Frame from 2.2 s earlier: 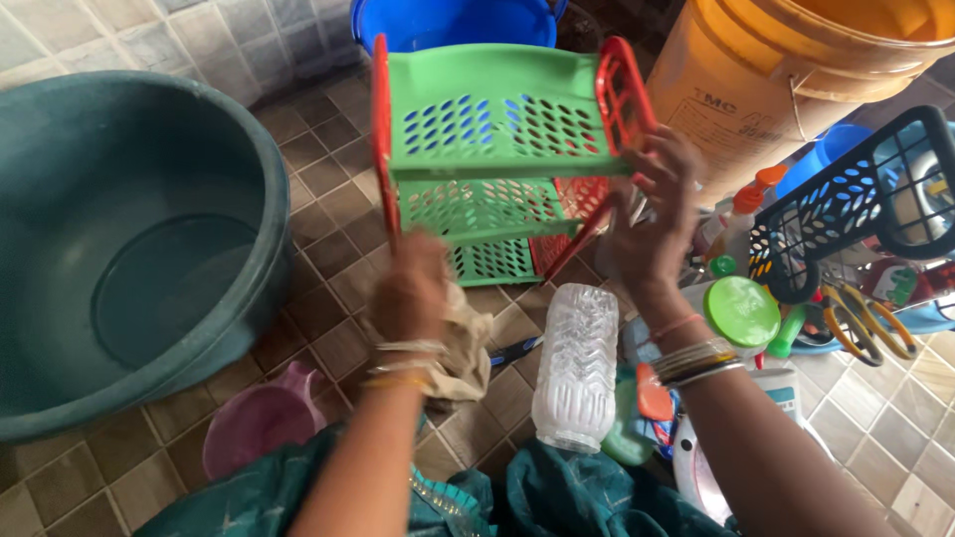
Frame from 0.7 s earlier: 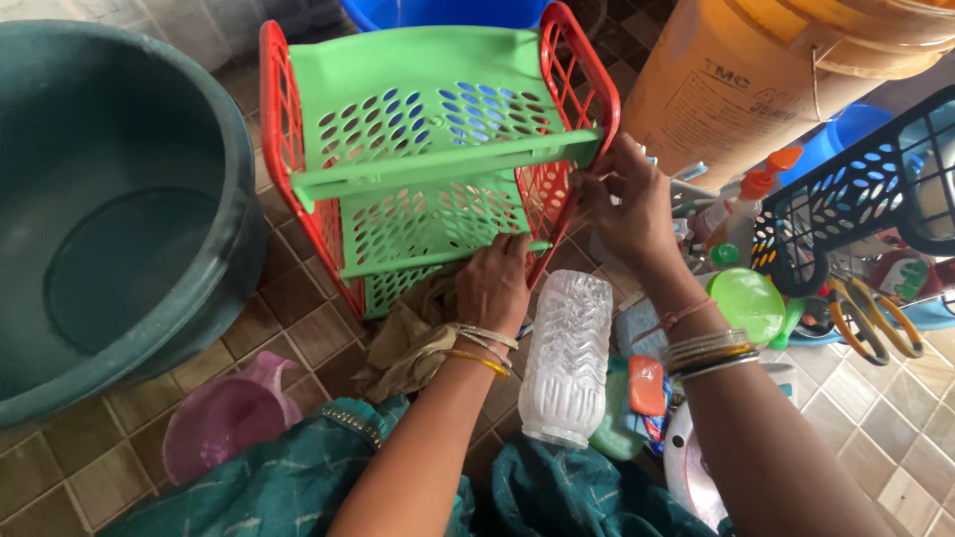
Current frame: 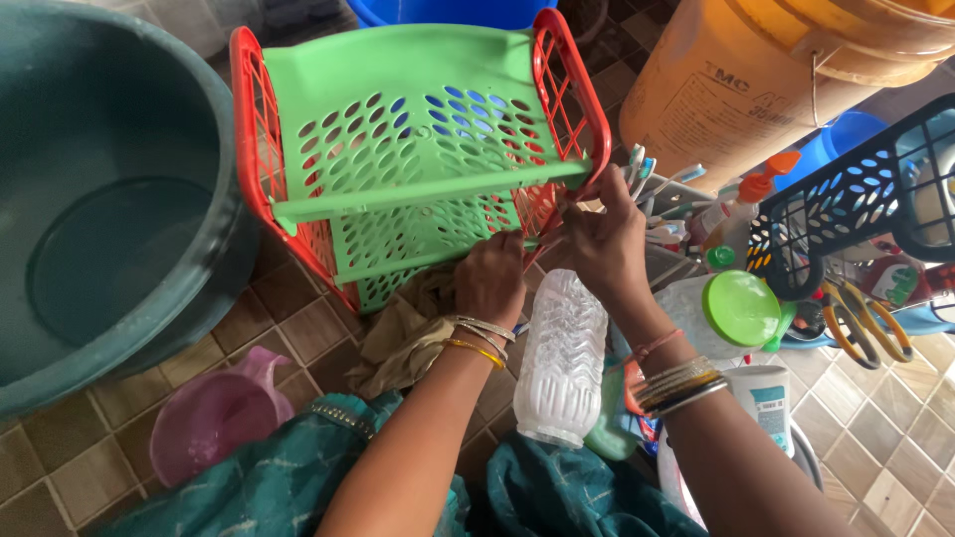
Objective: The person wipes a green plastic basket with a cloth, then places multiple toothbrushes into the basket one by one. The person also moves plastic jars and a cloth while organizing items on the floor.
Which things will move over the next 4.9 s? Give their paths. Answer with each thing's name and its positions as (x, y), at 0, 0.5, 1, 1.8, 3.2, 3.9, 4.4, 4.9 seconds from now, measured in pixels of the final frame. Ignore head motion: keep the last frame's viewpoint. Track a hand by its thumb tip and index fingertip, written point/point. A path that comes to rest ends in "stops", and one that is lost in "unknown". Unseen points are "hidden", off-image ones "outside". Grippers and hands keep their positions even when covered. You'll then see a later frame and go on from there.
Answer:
green and red plastic tiered basket: (422, 157) (434, 149) (448, 135) (473, 134) (497, 115) (536, 140) (529, 146) (481, 135)
beige cloth: (406, 340) (406, 340) (406, 340) (367, 304) (414, 312) (396, 324) (383, 330) (391, 326)
left hand: (520, 251)/(517, 237) (503, 250)/(490, 236) (484, 235)/(484, 239) (189, 214)/(202, 215) (517, 252)/(514, 225) (479, 310)/(483, 295) (381, 232)/(370, 228) (524, 261)/(503, 232)
right hand: (563, 207)/(575, 179) (564, 225)/(564, 216) (559, 259)/(552, 227) (470, 242)/(512, 241) (541, 252)/(548, 232) (547, 274)/(547, 266) (592, 260)/(579, 241) (620, 171)/(614, 151)

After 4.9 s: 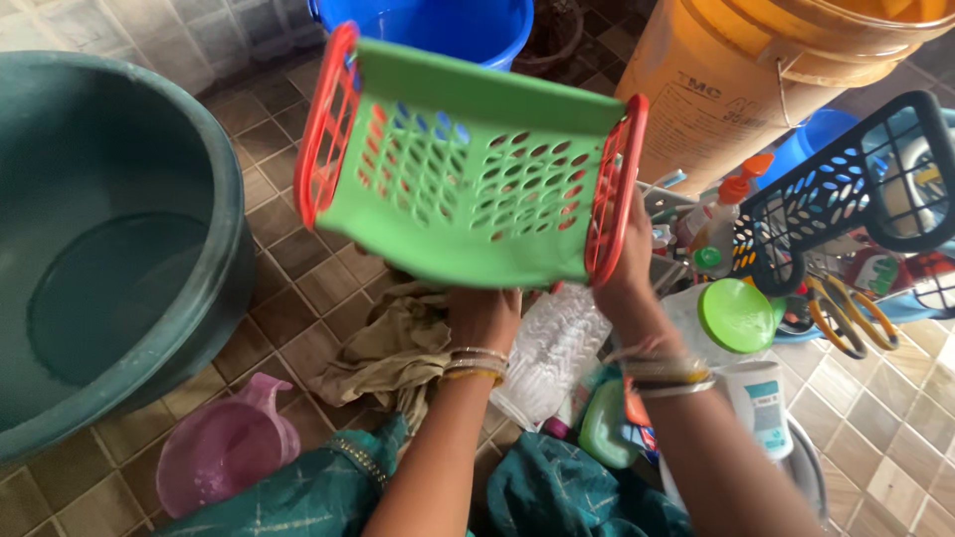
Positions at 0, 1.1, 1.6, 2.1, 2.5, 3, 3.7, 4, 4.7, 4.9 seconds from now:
green and red plastic tiered basket: (475, 167) (445, 176) (453, 180) (436, 168) (455, 179) (437, 189) (451, 161) (455, 179) (447, 186) (450, 197)
beige cloth: (391, 351) (489, 347) (449, 377) (473, 349) (471, 374) (451, 366) (447, 349) (472, 364) (465, 383) (479, 376)
left hand: (519, 284)/(498, 257) (454, 237)/(440, 221) (523, 281)/(488, 257) (440, 213)/(418, 194) (513, 276)/(516, 257) (384, 258)/(381, 252) (417, 214)/(404, 201) (422, 271)/(414, 253) (504, 299)/(500, 290) (489, 278)/(484, 266)
right hand: (608, 198)/(601, 179) (592, 236)/(554, 239) (534, 253)/(530, 240) (537, 256)/(537, 255) (522, 257)/(524, 248) (543, 257)/(540, 258) (554, 245)/(557, 250) (550, 233)/(564, 236) (513, 269)/(529, 241) (536, 269)/(538, 262)

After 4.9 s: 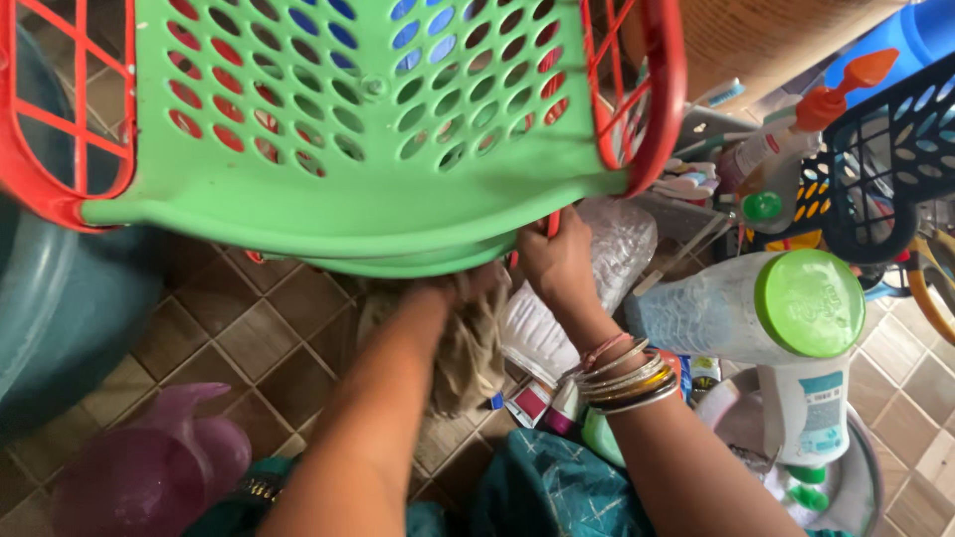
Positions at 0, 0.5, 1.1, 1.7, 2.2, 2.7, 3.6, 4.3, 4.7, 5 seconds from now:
green and red plastic tiered basket: (358, 112) (347, 98) (361, 99) (322, 134) (366, 127) (350, 218) stops
beige cloth: (463, 343) (469, 324) (441, 318) (500, 339) (489, 428) (515, 380) (509, 411) (532, 401) (559, 452) outside
white toothbrush with blue head: hidden hidden hidden hidden hidden hidden hidden hidden (725, 298) (797, 441)
left hand: (477, 226)/(472, 209) (452, 245)/(439, 222) (437, 247)/(423, 226) (494, 278)/(482, 249) (484, 369)/(455, 306) (491, 425)/(450, 326) (533, 313)/(507, 313) (522, 306)/(489, 278) (548, 341)/(571, 317) (604, 486)/(569, 439)
right hand: (534, 221)/(538, 211) (537, 205)/(544, 176) (551, 208)/(557, 199) (533, 222)/(541, 203) (535, 257)/(548, 264) (630, 293)/(601, 279) (691, 214)/(700, 173) (673, 229)/(690, 213) (775, 298)/(786, 289) (898, 410)/(872, 384)

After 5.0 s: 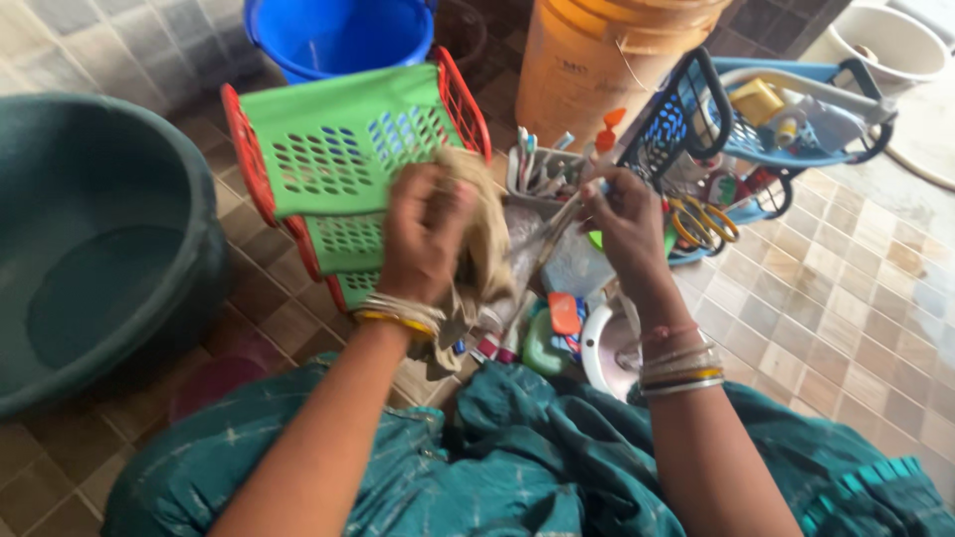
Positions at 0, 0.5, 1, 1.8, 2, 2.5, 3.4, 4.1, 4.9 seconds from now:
beige cloth: (475, 246) (541, 300) (498, 297) (509, 318) (465, 329) (451, 315) (351, 331) (340, 335) (399, 342)
white toothbrush with blue head: (564, 216) (559, 168) (546, 144) (591, 143) (621, 173) (503, 118) (295, 117) (249, 124) (259, 126)
left hand: (466, 196)/(459, 198) (526, 243)/(525, 209) (496, 235)/(491, 201) (513, 257)/(516, 219) (490, 238)/(495, 217) (469, 242)/(460, 207) (353, 204)/(327, 226) (338, 200)/(295, 242) (430, 190)/(405, 216)
right hand: (585, 187)/(581, 185) (571, 144)/(567, 158) (535, 173)/(524, 182) (599, 141)/(596, 145) (645, 136)/(638, 155) (501, 129)/(494, 146) (302, 92)/(324, 129) (278, 137)/(288, 149) (436, 151)/(435, 158)

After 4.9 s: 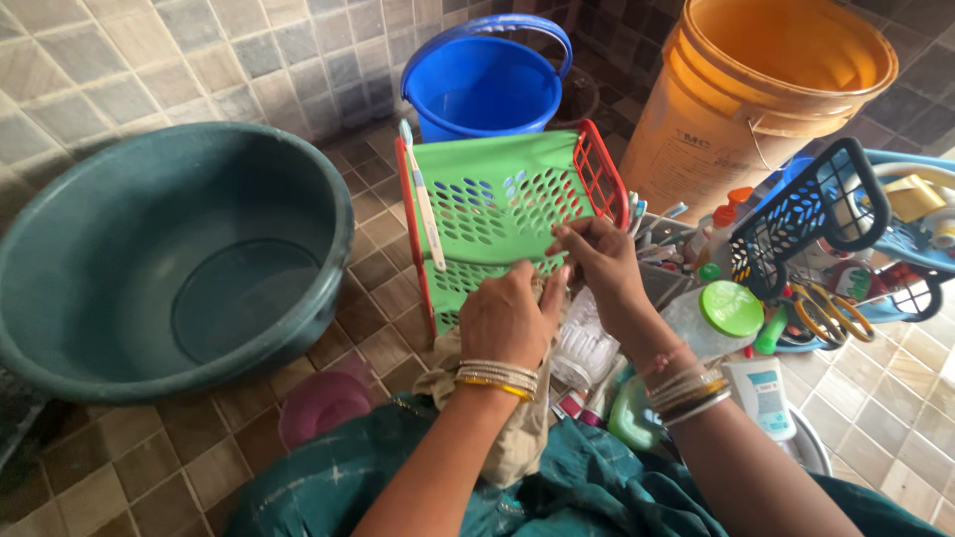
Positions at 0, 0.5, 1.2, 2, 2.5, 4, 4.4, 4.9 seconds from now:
beige cloth: (515, 410) (552, 366) (493, 364) (537, 460) (514, 442) (547, 431) (574, 398) (599, 354)
white toothbrush with blue head: (422, 197) (422, 197) (426, 192) (642, 288) (484, 286) (453, 290) stops
left hand: (565, 268)/(532, 288) (552, 269)/(532, 270) (444, 259)/(439, 262) (570, 360)/(564, 351) (481, 333)/(477, 334) (523, 320)/(517, 339) (594, 314)/(586, 299) (627, 259)/(626, 247)
right hand: (562, 228)/(557, 233) (561, 261)/(541, 269) (444, 244)/(448, 242) (594, 335)/(583, 355) (492, 324)/(489, 330) (543, 325)/(540, 327) (606, 307)/(600, 308) (653, 243)/(676, 237)

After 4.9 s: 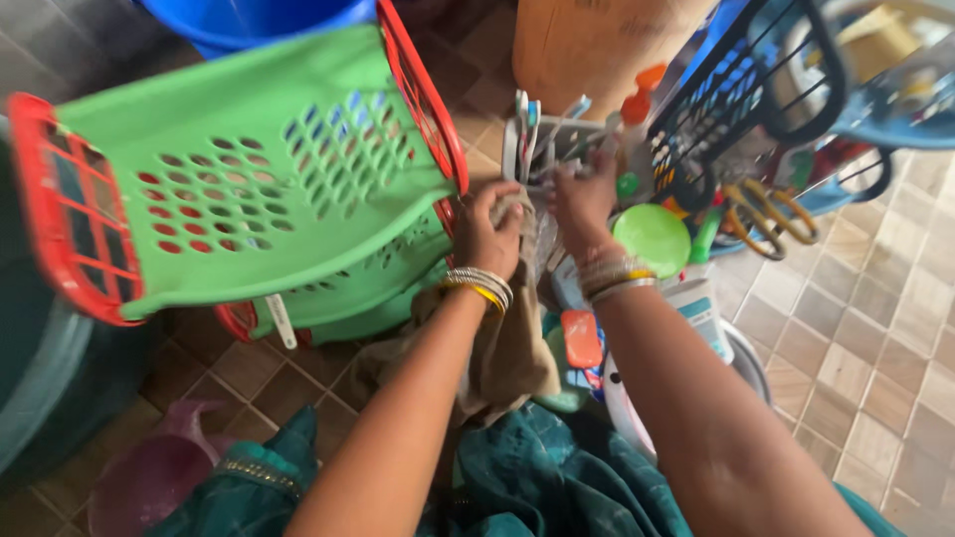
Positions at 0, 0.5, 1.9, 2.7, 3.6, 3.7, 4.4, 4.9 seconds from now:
beige cloth: (500, 343) (504, 361) (407, 490) (373, 476) (364, 484) (366, 484) (372, 486) outside
white toothbrush with blue head: (281, 318) (281, 318) (281, 318) (281, 318) (248, 301) (250, 300) (327, 309) (372, 318)
white toothbrush with pink head: hidden (575, 177) (417, 308) (302, 300) (300, 280) (300, 281) (351, 298) (426, 267)
left hand: (519, 207)/(515, 190) (497, 241)/(490, 225) (393, 406)/(386, 396) (322, 345)/(308, 346) (264, 342)/(256, 356) (261, 338)/(272, 354) (344, 354)/(333, 362) (350, 428)/(355, 409)
right hand: (556, 171)/(585, 156) (596, 164)/(605, 165) (390, 368)/(388, 367) (327, 328)/(323, 337) (317, 310)/(318, 316) (316, 311)/(316, 315) (356, 337)/(357, 343) (395, 376)/(397, 382)

